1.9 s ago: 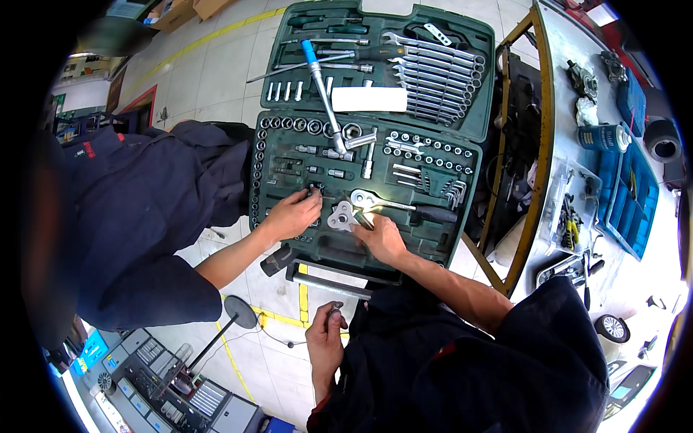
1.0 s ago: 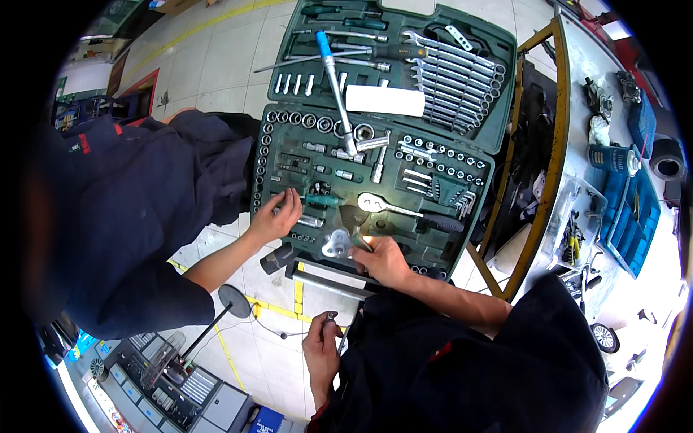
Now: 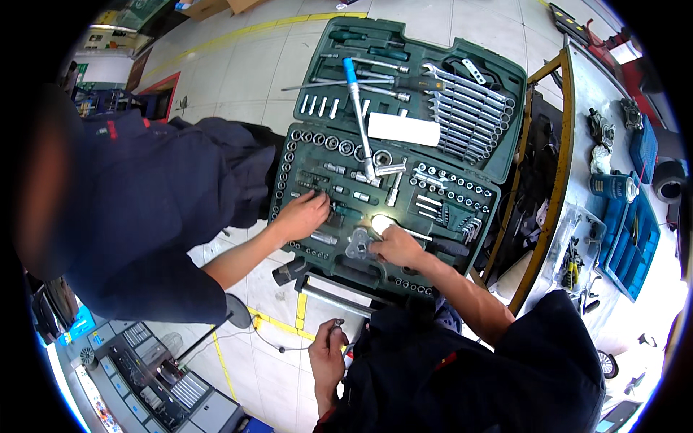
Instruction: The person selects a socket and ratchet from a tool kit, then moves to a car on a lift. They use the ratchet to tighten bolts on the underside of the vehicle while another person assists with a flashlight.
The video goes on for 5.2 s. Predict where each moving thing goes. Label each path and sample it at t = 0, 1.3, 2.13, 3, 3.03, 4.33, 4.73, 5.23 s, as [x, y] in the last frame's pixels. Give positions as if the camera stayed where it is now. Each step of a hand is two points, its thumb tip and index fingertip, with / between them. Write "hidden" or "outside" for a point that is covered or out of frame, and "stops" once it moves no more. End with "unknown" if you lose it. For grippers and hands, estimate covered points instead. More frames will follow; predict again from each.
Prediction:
small green flashlight: [380, 227] [408, 241] [380, 240] [440, 265] [440, 279] [436, 332] [483, 317] [498, 306]
slim ratchet with socket: [337, 325] [340, 330] [350, 329] [323, 337] [322, 340] [403, 334] [445, 321] [470, 315]
left hand: [337, 330]/[339, 321] [340, 331]/[342, 324] [350, 332]/[352, 326] [326, 343]/[328, 335] [323, 344]/[325, 337] [403, 340]/[404, 327] [448, 327]/[444, 317] [475, 318]/[469, 310]
right hand: [376, 248]/[369, 231] [395, 244]/[394, 250] [378, 245]/[374, 235] [427, 273]/[433, 268] [426, 281]/[431, 275] [424, 344]/[425, 332] [475, 327]/[475, 316] [491, 318]/[490, 307]

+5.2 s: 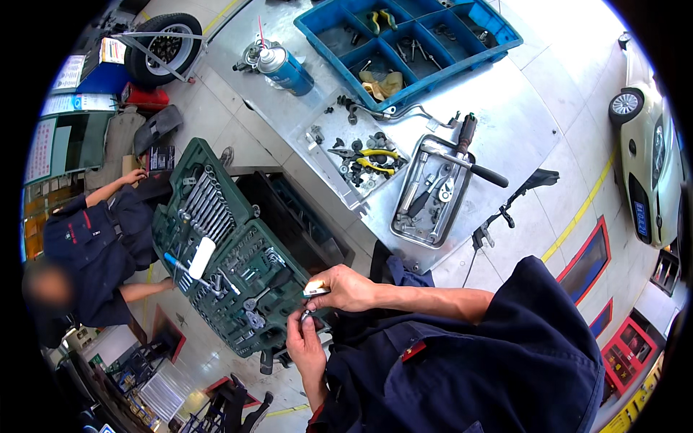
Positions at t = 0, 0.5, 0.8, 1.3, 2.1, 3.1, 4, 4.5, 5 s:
small green flashlight: [315, 290] [320, 274] [328, 271] [376, 220] [459, 155] [512, 158] [405, 253] [493, 177] [364, 273]
slim ratchet with socket: [306, 315] [309, 310] [309, 310] [310, 311] [317, 319] [322, 317] [321, 325] [338, 346] [343, 352]
medium black-handled ratchet: [468, 166] [468, 166] [468, 166] [468, 166] [468, 166] [492, 172] [379, 289] [348, 306] [357, 317]
left hand: [307, 317]/[309, 310] [310, 311]/[316, 310] [311, 309]/[313, 305] [311, 312]/[313, 307] [320, 319]/[322, 314] [326, 316]/[329, 312] [338, 315]/[338, 306] [353, 338]/[353, 333] [358, 350]/[355, 343]
right hand: [311, 307]/[310, 297] [313, 295]/[309, 288] [321, 288]/[319, 283] [363, 229]/[366, 231] [442, 160]/[442, 155] [504, 159]/[510, 153] [408, 268]/[407, 253] [484, 178]/[488, 171] [365, 287]/[363, 283]

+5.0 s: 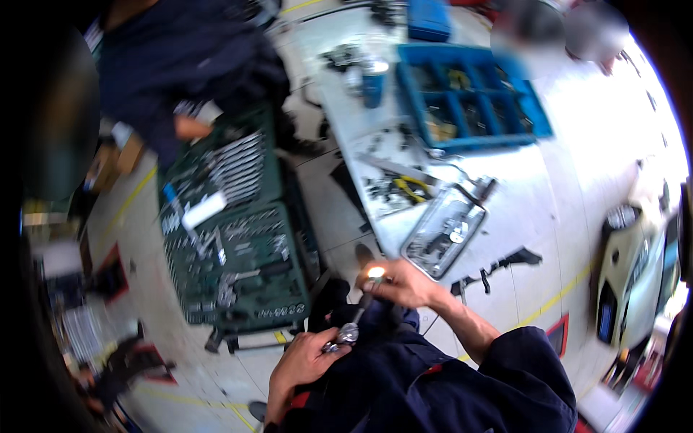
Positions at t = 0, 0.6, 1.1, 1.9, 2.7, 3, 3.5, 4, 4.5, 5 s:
small green flashlight: [377, 276] [279, 342] [279, 271] [308, 278] [457, 215] [457, 205] [266, 309] [260, 282] [253, 281] [238, 299]
slim ratchet with socket: [329, 347] [290, 373] [248, 386] [246, 389] [272, 384] [265, 388] [253, 383] [243, 375] [246, 380] [254, 374]
medium black-handled ratchet: [358, 314] [279, 363] [273, 286] [263, 300] stops
left hand: [346, 348]/[342, 342] [295, 369]/[302, 366] [241, 371]/[255, 371] [236, 370]/[248, 371] [262, 363]/[275, 363] [255, 366]/[268, 365] [248, 374]/[260, 373] [239, 367]/[250, 365] [232, 357]/[247, 356] [248, 354]/[263, 355]
right hand: [375, 288]/[372, 285] [278, 355]/[289, 354] [273, 279]/[279, 271] [308, 281]/[307, 270] [458, 220]/[468, 209] [436, 207]/[440, 215] [267, 316]/[269, 307] [258, 294]/[259, 280] [257, 292]/[263, 283] [239, 317]/[242, 307]

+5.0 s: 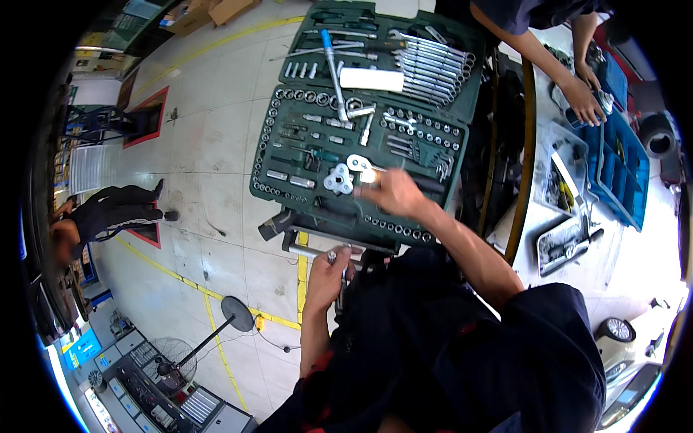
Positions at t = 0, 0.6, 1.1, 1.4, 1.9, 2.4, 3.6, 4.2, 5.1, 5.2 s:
small green flashlight: [369, 178] [353, 176] [349, 41] [336, 7] [304, 132] [330, 14] [336, 94] [355, 48] [428, 47] [420, 62]
slim ratchet with socket: [339, 273] [325, 232] [283, 227] [267, 218] [292, 181] [288, 177] [305, 156] [309, 170] [282, 179] [282, 180]
white plastic container: [371, 80] [371, 80] [371, 80] [371, 80] [371, 80] [371, 80] [371, 80] [371, 80] [397, 67] [389, 71]
deep chrome socket: hidden [344, 195] [294, 213] [280, 209] [288, 175] [296, 141] [320, 112] [346, 73] stops
left hand: [349, 246]/[360, 255] [340, 210]/[350, 229] [290, 190]/[304, 193] [272, 190]/[285, 193] [287, 133]/[302, 147] [283, 136]/[299, 143] [305, 115]/[317, 118] [313, 131]/[323, 132] [281, 141]/[292, 143] [293, 134]/[300, 136]
right hand: [360, 198]/[365, 189] [337, 191]/[340, 198] [331, 50]/[348, 54] [322, 19]/[336, 32] [296, 146]/[313, 137] [316, 24]/[330, 24] [317, 115]/[323, 108] [344, 63]/[357, 59] [416, 50]/[433, 50] [406, 69]/[421, 60]

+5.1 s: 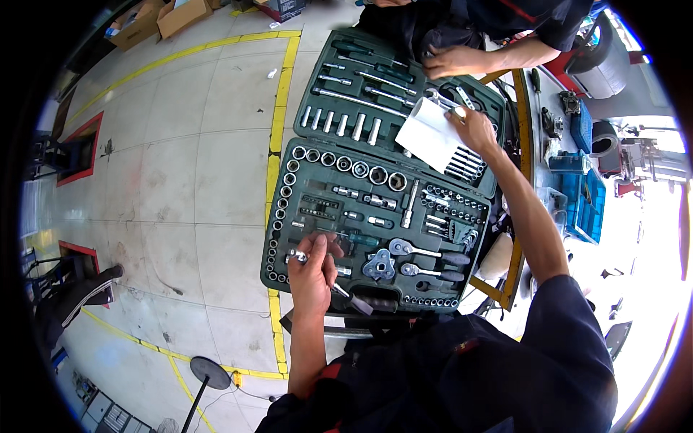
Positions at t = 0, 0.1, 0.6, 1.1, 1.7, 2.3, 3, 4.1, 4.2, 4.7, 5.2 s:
small green flashlight: [458, 114] [453, 132] [487, 175] [594, 233] [424, 209] [451, 241] [512, 266] [487, 322] [495, 315] [477, 310] [499, 305]
slim ratchet with socket: [334, 286] [328, 283] [277, 197] [295, 182] [344, 264] [288, 200] [456, 296] [445, 337] [448, 331] [392, 385] [450, 352]
white plastic container: [429, 135] [427, 143] [477, 165] [590, 217] [582, 221] stops
left hand: [322, 235]/[333, 235] [334, 224]/[337, 224] [333, 176]/[333, 161] [326, 166]/[328, 154] [360, 199]/[353, 201] [336, 168]/[334, 159] [470, 295]/[456, 293] [451, 342]/[444, 335] [449, 343]/[445, 333] [375, 364]/[400, 355] [462, 325]/[476, 301]
right hand: [448, 117]/[459, 116] [439, 139]/[450, 128] [466, 187]/[482, 172] [583, 219]/[590, 227] [429, 199]/[398, 192] [440, 243]/[429, 238] [506, 277]/[493, 267] [469, 336]/[463, 329] [475, 331]/[466, 323] [474, 311]/[466, 308] [498, 306]/[497, 301]

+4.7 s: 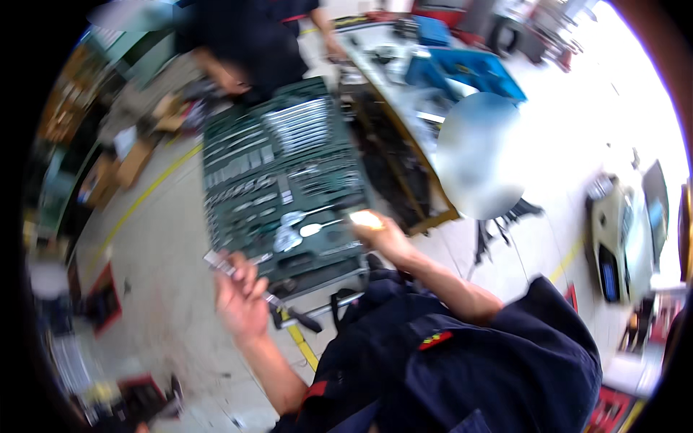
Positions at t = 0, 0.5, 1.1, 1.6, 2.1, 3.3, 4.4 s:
small green flashlight: [365, 221] [418, 211] [507, 168] [483, 143] [476, 145] [471, 140] [445, 150]
slim ratchet with socket: [263, 294] [324, 258] [409, 198] [460, 159] [459, 159] [415, 202] [390, 194]
left hand: [220, 265]/[226, 250] [284, 221]/[291, 201] [396, 167]/[401, 170] [460, 164]/[452, 165] [456, 167]/[452, 144] [404, 173]/[401, 166] [374, 186]/[367, 174]
right hand: [356, 223]/[356, 226] [413, 211]/[414, 210] [500, 166]/[501, 166] [472, 151]/[468, 146] [468, 153]/[463, 152] [469, 139]/[476, 137] [436, 148]/[427, 144]

